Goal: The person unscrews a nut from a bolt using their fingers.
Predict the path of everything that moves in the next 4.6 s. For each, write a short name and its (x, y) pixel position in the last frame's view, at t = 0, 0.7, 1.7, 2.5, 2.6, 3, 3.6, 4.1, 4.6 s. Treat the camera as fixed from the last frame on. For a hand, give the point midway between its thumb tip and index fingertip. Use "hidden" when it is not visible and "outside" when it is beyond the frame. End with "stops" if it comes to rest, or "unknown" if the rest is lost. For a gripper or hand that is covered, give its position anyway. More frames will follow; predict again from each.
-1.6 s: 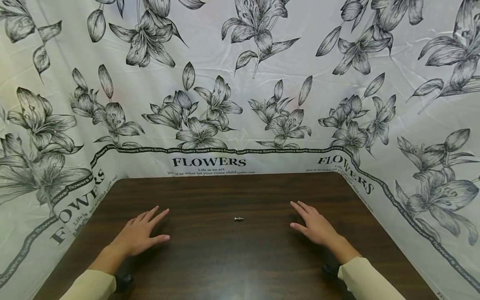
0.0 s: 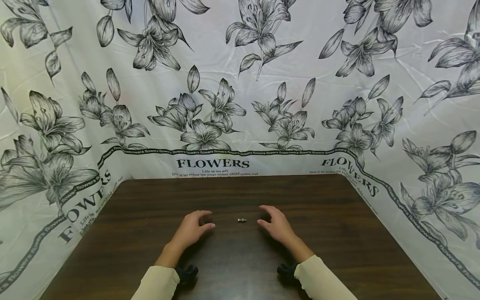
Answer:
small silver bolt: (241, 220) (241, 220) (242, 219) (242, 218) (241, 217) (240, 213) (242, 205) stops
small silver nut: (242, 220) (242, 220) (243, 219) (243, 218) (242, 217) (240, 213) (243, 205) stops
left hand: (207, 220) (220, 219) (235, 220) (235, 219) (234, 218) (232, 213) (236, 207) stops
right hand: (254, 215) (245, 218) (241, 220) (240, 220) (239, 219) (237, 215) (240, 206) stops

